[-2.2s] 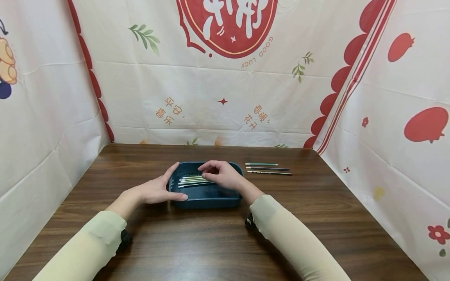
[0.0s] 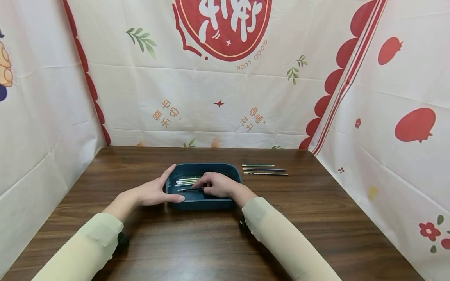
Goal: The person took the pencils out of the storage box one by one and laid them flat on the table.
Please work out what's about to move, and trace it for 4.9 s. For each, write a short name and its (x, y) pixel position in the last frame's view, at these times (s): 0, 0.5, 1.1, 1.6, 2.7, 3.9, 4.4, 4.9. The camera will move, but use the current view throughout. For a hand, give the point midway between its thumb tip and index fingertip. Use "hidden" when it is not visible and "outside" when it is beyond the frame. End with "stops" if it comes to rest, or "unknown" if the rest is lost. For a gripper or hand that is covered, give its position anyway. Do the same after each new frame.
dark green pencil: (201, 188) (199, 185) (201, 173) (222, 169) (264, 168) (268, 178) stops
right hand: (205, 189) (203, 186) (206, 175) (228, 170) (270, 168) (271, 178) stops

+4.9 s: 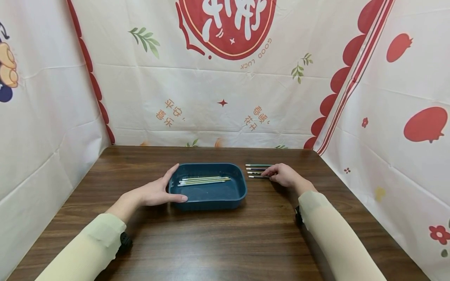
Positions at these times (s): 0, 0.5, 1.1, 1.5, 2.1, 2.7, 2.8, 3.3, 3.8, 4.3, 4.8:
right hand: (274, 177) (274, 177) (274, 177) (268, 169) (238, 164) (212, 174) (210, 176) (208, 181) (209, 186) stops

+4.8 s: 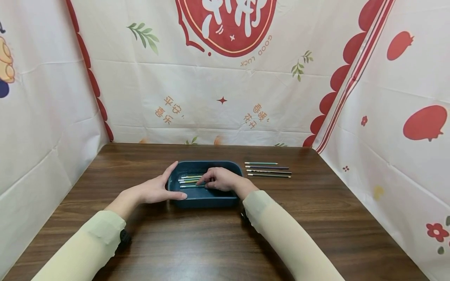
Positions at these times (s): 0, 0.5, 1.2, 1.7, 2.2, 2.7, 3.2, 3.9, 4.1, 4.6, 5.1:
teal pencil: (203, 186) (204, 185) (202, 179) (208, 171) (234, 167) (259, 169) (270, 175) (271, 181) stops
right hand: (208, 186) (209, 184) (207, 179) (214, 171) (239, 168) (263, 169) (276, 174) (274, 180) stops

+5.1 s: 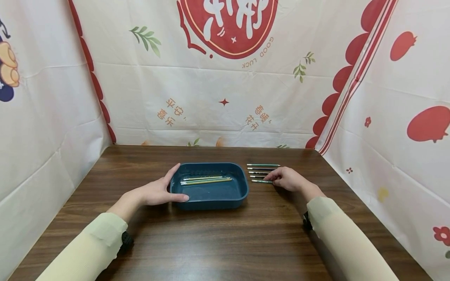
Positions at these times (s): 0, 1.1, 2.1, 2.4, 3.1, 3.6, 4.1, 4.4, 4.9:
right hand: (276, 182) (266, 176) (239, 168) (228, 169) (213, 171) (211, 176) (212, 181) stops

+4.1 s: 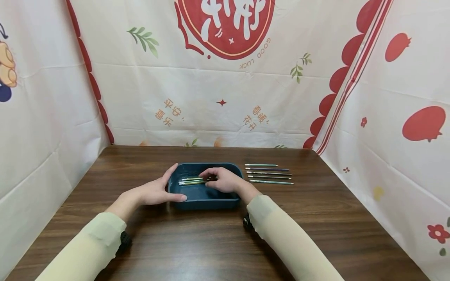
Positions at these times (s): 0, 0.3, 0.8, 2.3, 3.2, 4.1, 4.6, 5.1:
yellow pencil: (204, 181) (204, 181) (204, 181) (207, 187) (208, 186) (214, 172) (248, 176) (273, 184)
right hand: (209, 181) (210, 182) (210, 183) (209, 189) (208, 185) (218, 171) (252, 175) (274, 183)

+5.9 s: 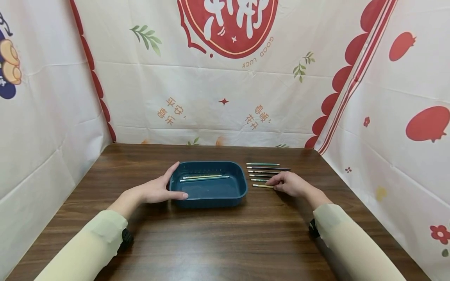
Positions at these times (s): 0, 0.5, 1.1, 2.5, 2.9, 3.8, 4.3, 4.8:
right hand: (277, 186) (276, 186) (278, 182) (225, 169) (217, 168) (214, 181) (214, 185) (214, 185)

